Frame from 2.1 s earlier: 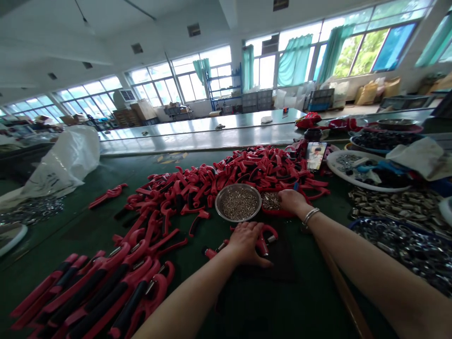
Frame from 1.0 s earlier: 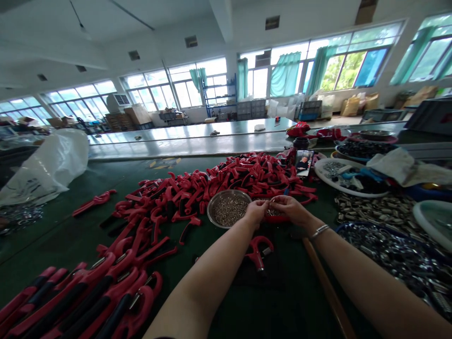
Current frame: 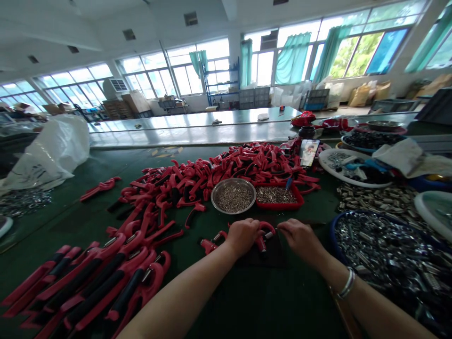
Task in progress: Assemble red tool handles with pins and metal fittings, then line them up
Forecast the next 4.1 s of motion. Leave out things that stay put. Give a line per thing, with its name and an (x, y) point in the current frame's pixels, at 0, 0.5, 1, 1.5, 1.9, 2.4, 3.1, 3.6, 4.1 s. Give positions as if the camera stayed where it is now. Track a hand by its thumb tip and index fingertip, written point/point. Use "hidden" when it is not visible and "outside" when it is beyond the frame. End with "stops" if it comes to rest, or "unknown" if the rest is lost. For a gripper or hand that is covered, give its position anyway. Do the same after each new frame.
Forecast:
small blue-handled tool: (289, 185) (289, 185) (289, 185) (289, 185) (289, 185) (289, 185) (289, 183) (281, 200) (279, 219)
left hand: (263, 233)/(258, 230) (270, 264)/(260, 230) (268, 263)/(259, 232) (271, 265)/(261, 234) (271, 261)/(263, 236) (264, 236)/(253, 236) (256, 232)/(250, 216) stops
right hand: (283, 228)/(277, 229) (281, 232)/(273, 235) (275, 231)/(272, 230) (283, 241)/(272, 233) (285, 244)/(271, 232) (274, 233)/(272, 233) (284, 187)/(287, 183) (274, 205)/(274, 202) (266, 225)/(268, 221)

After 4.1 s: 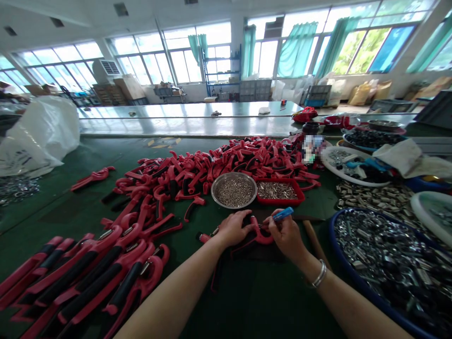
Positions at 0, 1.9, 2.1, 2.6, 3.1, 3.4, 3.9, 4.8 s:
small blue-handled tool: (282, 215) (290, 182) stops
left hand: (255, 226)/(251, 211) (235, 200)/(234, 199) (235, 199)/(234, 198) (237, 200)/(238, 199) (234, 196)/(234, 196) (240, 200)/(241, 200) (252, 223)/(253, 223) (251, 226)/(250, 224)
right hand: (269, 220)/(270, 216) (237, 194)/(239, 191) (241, 193)/(242, 193) (263, 212)/(262, 207) (272, 224)/(271, 219) (273, 225)/(271, 221) (275, 228)/(270, 229) (238, 194)/(240, 191)

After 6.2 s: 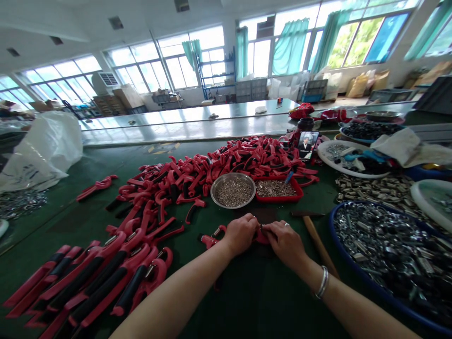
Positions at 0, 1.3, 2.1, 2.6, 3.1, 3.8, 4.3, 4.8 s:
wooden-handled hammer: (321, 247) (321, 247) (321, 247) (321, 247) (320, 257) (321, 235) (304, 251) (287, 252)
left hand: (257, 228)/(258, 228) (255, 228)/(257, 229) (248, 235)/(249, 227) (255, 235)/(259, 226) (265, 249)/(263, 229) (255, 253)/(262, 229) (253, 253)/(262, 230) (249, 252)/(251, 225)
right hand: (267, 230)/(263, 230) (266, 232)/(260, 231) (263, 232)/(257, 230) (271, 248)/(257, 230) (323, 267)/(319, 245) (337, 272)/(327, 240) (331, 275)/(316, 245) (314, 279)/(300, 248)

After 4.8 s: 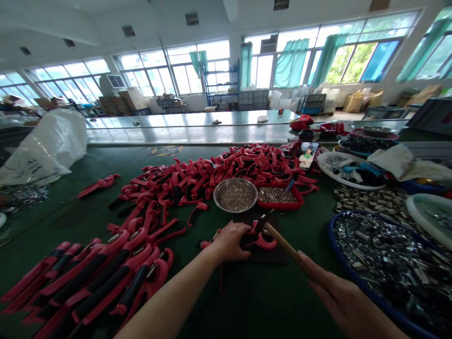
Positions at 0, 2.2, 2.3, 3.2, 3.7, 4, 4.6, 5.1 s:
red hooked plier-style tool: (258, 241) (190, 244) stops
wooden-handled hammer: (293, 252) hidden (313, 243) (321, 264) (325, 270) stops
red handle with black grip: hidden hidden hidden (193, 192) (259, 233) (260, 235) (261, 236) (262, 240)
left hand: (252, 254)/(254, 227) (188, 217)/(178, 215) (179, 214)/(173, 209) (201, 193)/(200, 188) (273, 232)/(262, 233) (272, 233)/(263, 233) (273, 234)/(265, 235) (273, 238)/(266, 238)

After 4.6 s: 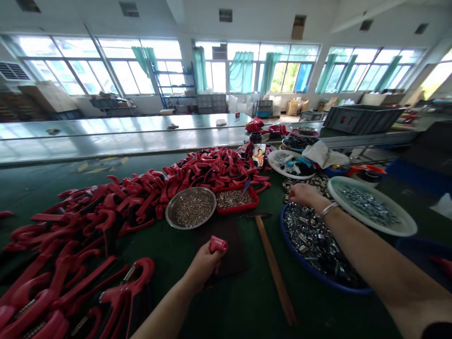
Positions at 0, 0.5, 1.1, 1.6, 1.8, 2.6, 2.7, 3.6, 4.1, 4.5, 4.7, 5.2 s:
red handle with black grip: (217, 250) (218, 254) (220, 253) (221, 255) (220, 256) (221, 255) (221, 257) (265, 240) (245, 261) (238, 267) (236, 267) (233, 265)
metal fitting with spring: hidden hidden hidden hidden hidden hidden hidden (299, 228) (267, 245) (256, 250) (253, 251) (252, 255)
left hand: (228, 245)/(222, 248) (228, 250)/(223, 251) (231, 250)/(224, 251) (231, 253)/(224, 255) (230, 254)/(224, 255) (229, 253)/(224, 254) (228, 254)/(224, 255) (281, 233)/(273, 235) (260, 254)/(256, 255) (254, 260)/(248, 265) (252, 261)/(249, 263) (246, 257)/(243, 262)
right hand: (288, 197)/(288, 199) (300, 218)/(302, 218) (298, 211)/(298, 214) (298, 223)/(297, 221) (299, 223)/(300, 222) (299, 225)/(298, 224) (299, 223)/(301, 224) (290, 227)/(287, 226) (267, 236)/(261, 244) (257, 245)/(252, 240) (253, 247)/(248, 241) (252, 260)/(246, 243)

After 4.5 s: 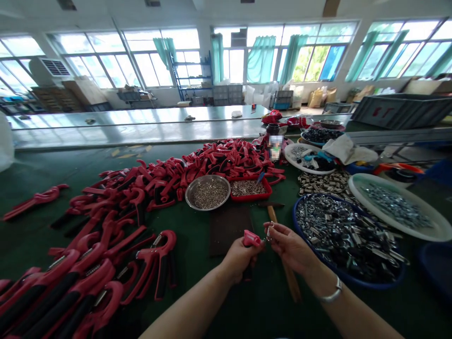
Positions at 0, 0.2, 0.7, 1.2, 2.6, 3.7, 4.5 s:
red handle with black grip: (251, 246) (249, 246) (246, 243) (244, 243) (251, 264) (238, 241) (252, 244)
metal fitting with spring: (268, 234) (265, 234) (265, 237) (264, 236) (256, 241) (242, 220) (252, 224)
left hand: (266, 241)/(260, 246) (264, 242)/(260, 245) (259, 237)/(255, 243) (259, 237)/(257, 243) (262, 257)/(261, 256) (239, 220)/(243, 227) (252, 225)/(255, 233)
right hand: (269, 229)/(265, 224) (266, 230)/(262, 226) (264, 241)/(259, 227) (266, 240)/(262, 233) (258, 245)/(250, 234) (305, 217)/(303, 215) (262, 232)/(255, 232)

